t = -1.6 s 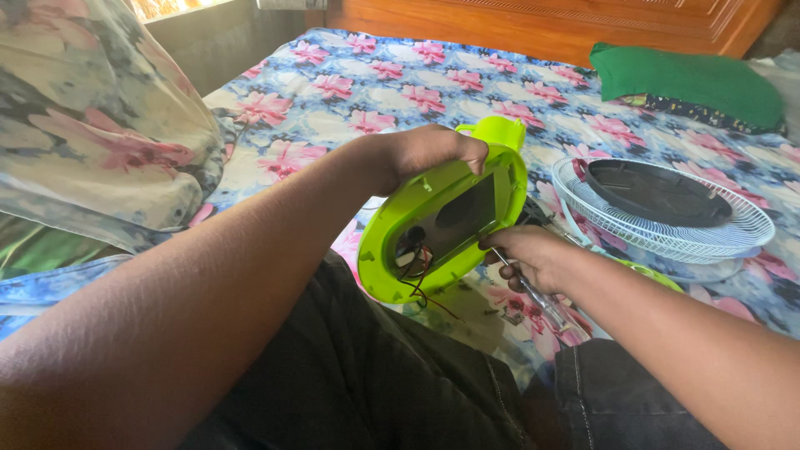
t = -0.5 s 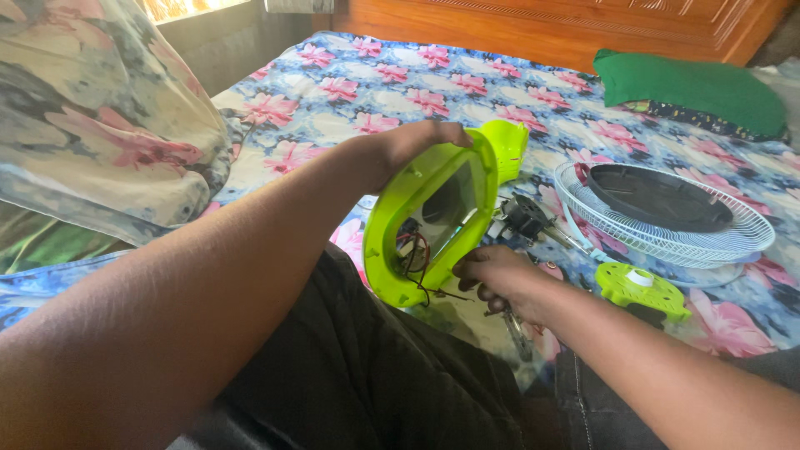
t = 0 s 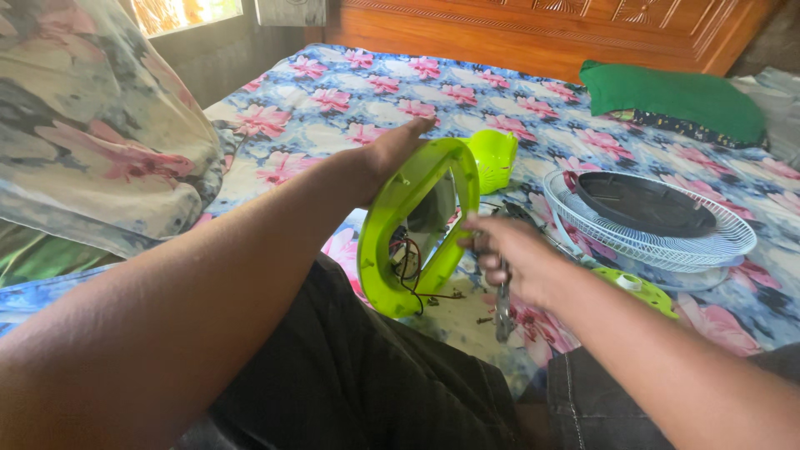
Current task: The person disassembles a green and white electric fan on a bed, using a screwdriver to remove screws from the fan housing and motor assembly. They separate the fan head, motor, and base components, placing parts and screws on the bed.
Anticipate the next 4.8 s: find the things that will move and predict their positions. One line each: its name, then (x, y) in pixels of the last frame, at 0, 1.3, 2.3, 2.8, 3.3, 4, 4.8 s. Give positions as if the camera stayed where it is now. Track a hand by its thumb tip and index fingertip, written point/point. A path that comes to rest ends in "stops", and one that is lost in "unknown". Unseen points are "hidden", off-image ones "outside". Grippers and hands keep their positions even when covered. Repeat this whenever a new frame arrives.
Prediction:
green oval fan base ring: (419, 228) (432, 221) (422, 186) (384, 162) (440, 156) (425, 7) (340, 33)
grey fan stand with wires: (422, 225) (394, 187) (211, 54) hidden hidden outside (316, 192)
clear-handled screwdriver: (502, 300) (492, 250) (485, 246) (449, 242) (482, 232) (483, 116) (408, 125)
left hand: (432, 119)/(459, 160) (378, 154)/(386, 131) (150, 12)/outside unknown
right hand: (470, 220)/(464, 241) (470, 147)/(467, 167) (485, 176)/(470, 164) (454, 168)/(443, 144) (469, 168)/(467, 152) (459, 34)/(458, 6) (375, 29)/(375, 15)

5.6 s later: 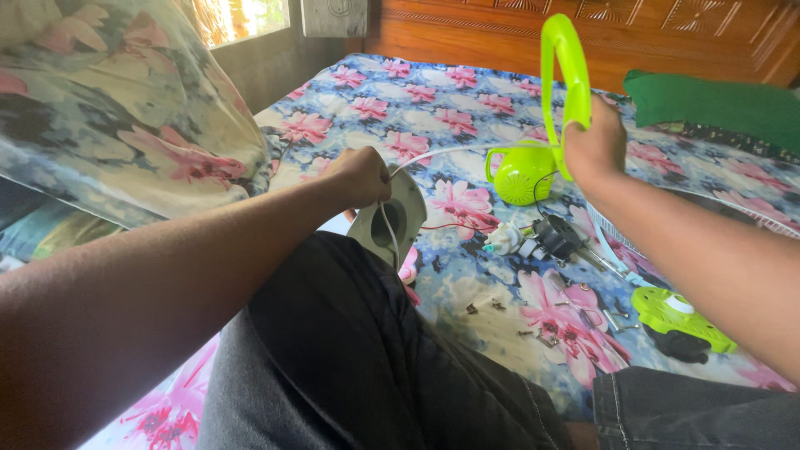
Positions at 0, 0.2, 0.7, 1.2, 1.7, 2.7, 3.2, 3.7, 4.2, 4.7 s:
green oval fan base ring: (566, 98) (597, 99) (561, 101) (397, 187) (500, 160) (323, 200) (340, 224) stops
grey fan stand with wires: (390, 215) (357, 192) (273, 88) hidden hidden hidden (344, 164) (347, 179) (375, 183) (375, 183)
clear-handled screwdriver: hidden hidden hidden (442, 241) (493, 220) (380, 241) (470, 296) (613, 311) (602, 312) (616, 304)
white plastic gearbox: (506, 238) (506, 238) (506, 238) (506, 238) (506, 238) (506, 238) (506, 238) (506, 238) (506, 238) (523, 236)
left hand: (383, 193)/(386, 188) (349, 154)/(347, 155) (232, 25)/(228, 36) (306, 77)/(298, 80) (328, 107)/(322, 109) unknown
right hand: (573, 122)/(576, 100) (603, 127)/(607, 110) (571, 125)/(579, 105) (453, 178)/(449, 176) (544, 160)/(534, 149) (372, 203)/(363, 209) (437, 234)/(435, 243) (605, 256)/(604, 264) (586, 280)/(568, 289) (594, 269)/(582, 272)

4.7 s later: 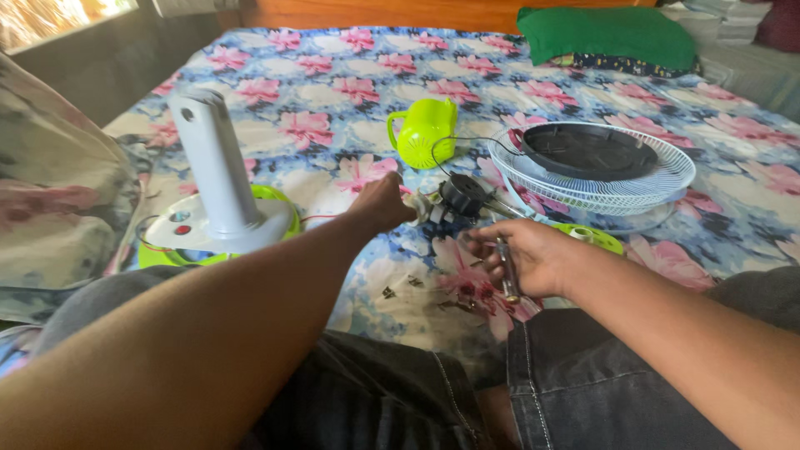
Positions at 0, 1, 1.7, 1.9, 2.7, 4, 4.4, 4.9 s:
clear-handled screwdriver: (506, 265) (484, 269) (563, 180) (563, 183) (546, 217) (508, 205) (485, 196) (491, 195)
white plastic gearbox: (419, 207) (398, 130) (473, 202) (476, 220) (457, 241) (411, 168) (436, 170) (433, 171)
green oscillation knob pin: hidden (389, 86) (516, 147) (511, 173) (493, 200) (481, 286) stops
left hand: (414, 216)/(395, 186) (372, 112)/(416, 128) (478, 163)/(498, 194) (482, 185)/(496, 205) (476, 212)/(483, 227) (394, 149)/(445, 132) (391, 159)/(457, 145) (386, 169)/(446, 145)
right hand: (482, 233)/(471, 239) (465, 253)/(456, 244) (547, 118)/(533, 147) (529, 150)/(528, 168) (505, 186)/(508, 200) (480, 195)/(483, 211) (443, 219)/(461, 218) (446, 216)/(456, 210)

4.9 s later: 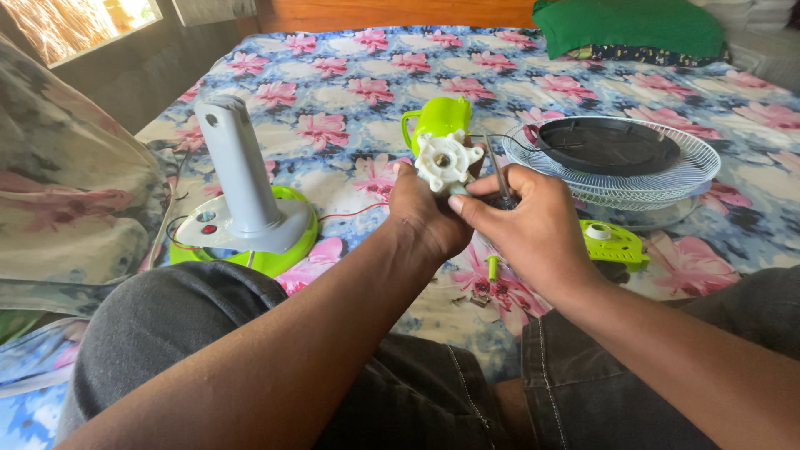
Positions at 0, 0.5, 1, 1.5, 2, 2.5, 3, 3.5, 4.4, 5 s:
clear-handled screwdriver: (500, 181) (510, 172) (500, 236) (505, 224) (511, 170) (503, 175) (519, 183) (516, 191) (508, 242) (510, 271)
white plastic gearbox: (446, 162) (448, 152) (454, 160) (470, 138) (473, 138) (462, 145) (461, 150) (462, 145) (458, 179) (461, 188)
left hand: (401, 162)/(458, 137) (380, 126)/(456, 128) (394, 132)/(458, 128) (451, 100)/(483, 115) (448, 99)/(456, 96) (429, 111)/(452, 120) (438, 111)/(468, 120) (440, 113)/(469, 117) (437, 136)/(446, 140) (437, 148)/(440, 150)
right hand: (457, 201)/(467, 197) (463, 191)/(468, 192) (473, 194)/(473, 203) (480, 175)/(477, 188) (473, 184)/(471, 196) (475, 184)/(482, 181) (485, 168)/(490, 200) (484, 170)/(488, 197) (476, 191)/(478, 214) (475, 207)/(475, 220)

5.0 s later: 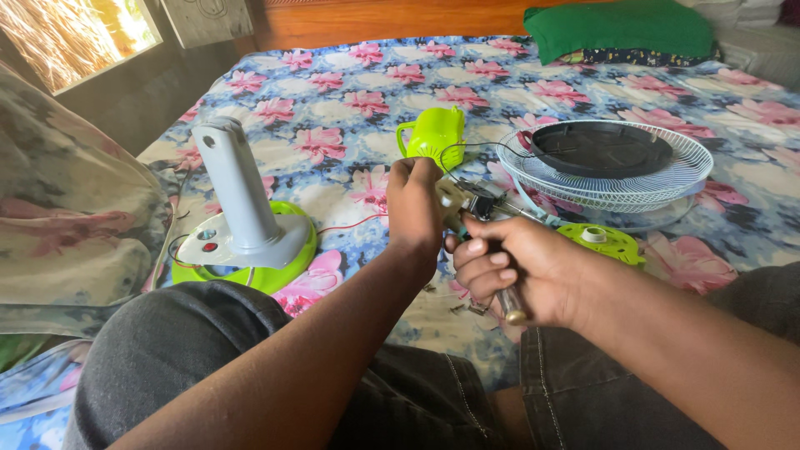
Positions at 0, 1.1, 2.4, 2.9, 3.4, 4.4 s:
clear-handled screwdriver: (502, 285) (495, 248) (491, 298) (484, 266) (480, 268) (498, 205)
white plastic gearbox: (451, 204) (446, 212) (445, 222) (442, 228) (448, 243) (464, 181)
left hand: (426, 165)/(431, 166) (415, 173)/(405, 187) (421, 187)/(420, 198) (417, 191)/(420, 203) (425, 204)/(414, 221) (434, 157)/(459, 174)
right hand: (465, 222)/(466, 236) (461, 216)/(467, 252) (455, 238)/(460, 261) (449, 244)/(462, 274) (452, 256)/(463, 285) (468, 214)/(489, 235)

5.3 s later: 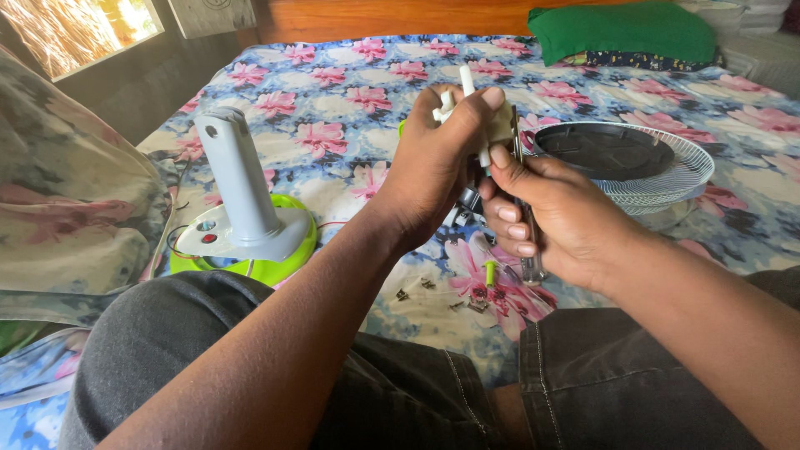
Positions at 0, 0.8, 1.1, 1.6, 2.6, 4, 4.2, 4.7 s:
clear-handled screwdriver: (525, 206) (548, 155) (551, 145) (558, 143) (547, 155) (613, 137) (599, 157) hidden
white plastic gearbox: (479, 121) (492, 90) (494, 87) (503, 81) (486, 105) (549, 67) (554, 73) (517, 106)
left hand: (488, 90)/(479, 96) (528, 87)/(484, 58) (536, 87)/(485, 58) (550, 87)/(488, 57) (523, 87)/(483, 80) (604, 80)/(554, 49) (609, 92)/(557, 44) (548, 132)/(495, 73)
right hand: (499, 151)/(495, 192) (509, 145)/(507, 193) (499, 149)/(510, 195) (510, 152)/(520, 192) (502, 167)/(513, 210) (540, 140)/(537, 181) (542, 141)/(540, 182) (529, 161)/(527, 181)

